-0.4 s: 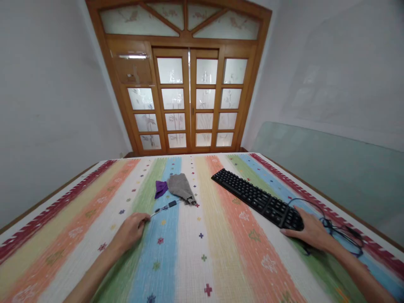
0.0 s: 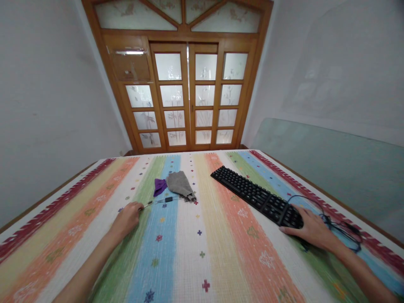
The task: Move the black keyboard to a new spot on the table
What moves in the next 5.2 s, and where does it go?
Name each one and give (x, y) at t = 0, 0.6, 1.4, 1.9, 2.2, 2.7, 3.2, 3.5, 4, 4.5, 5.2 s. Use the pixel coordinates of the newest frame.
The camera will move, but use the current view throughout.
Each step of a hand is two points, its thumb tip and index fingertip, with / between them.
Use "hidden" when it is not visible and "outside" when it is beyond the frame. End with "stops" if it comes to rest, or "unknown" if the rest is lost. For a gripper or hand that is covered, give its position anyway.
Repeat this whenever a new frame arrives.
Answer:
black keyboard: (254, 195) (254, 197) (257, 200) (257, 200) (257, 198) (257, 200) (262, 220) (258, 243) (192, 267) (141, 291) outside
thin pale stick: (152, 203) (157, 199) (156, 200) (159, 198) stops
left hand: (136, 212)/(144, 212) (144, 205)/(151, 206) (144, 207)/(148, 201) (189, 186)/(192, 181) (218, 178)/(217, 174) (220, 173)/(216, 170) (222, 208)/(214, 198) (210, 256)/(205, 223) outside/(171, 240) outside/(167, 249) outside/(126, 253)

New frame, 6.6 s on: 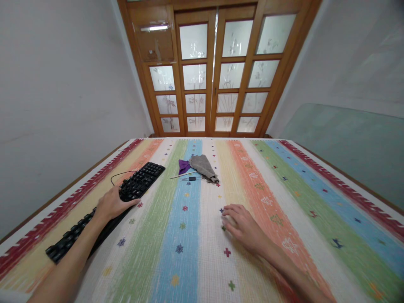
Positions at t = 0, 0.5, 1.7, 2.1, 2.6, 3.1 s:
right hand: (226, 221)/(222, 218) (227, 228)/(222, 225) (223, 229)/(220, 215) (223, 230)/(220, 221) (247, 252)/(236, 239) (255, 257)/(244, 251)

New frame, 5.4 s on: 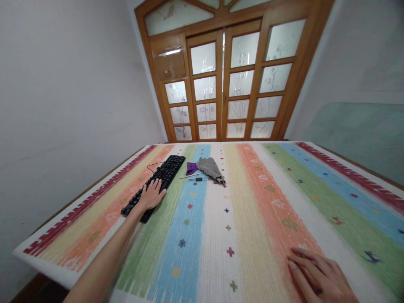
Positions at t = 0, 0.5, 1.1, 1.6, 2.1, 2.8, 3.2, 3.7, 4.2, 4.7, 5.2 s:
right hand: (295, 278)/(286, 265) (296, 275)/(287, 263) (291, 266)/(289, 260) (292, 263)/(292, 261) (292, 265)/(290, 262) (290, 268)/(287, 265) (290, 271)/(288, 267) (289, 272)/(286, 268) (287, 270)/(284, 269) (279, 255)/(280, 262) (240, 219)/(236, 212)

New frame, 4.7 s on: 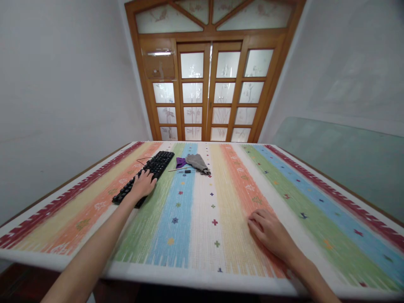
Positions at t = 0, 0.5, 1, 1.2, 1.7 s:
left hand: (156, 179)/(154, 175) (202, 200)/(203, 191) stops
right hand: (249, 220)/(250, 226) (222, 200)/(219, 196) (220, 201)/(217, 191) stops

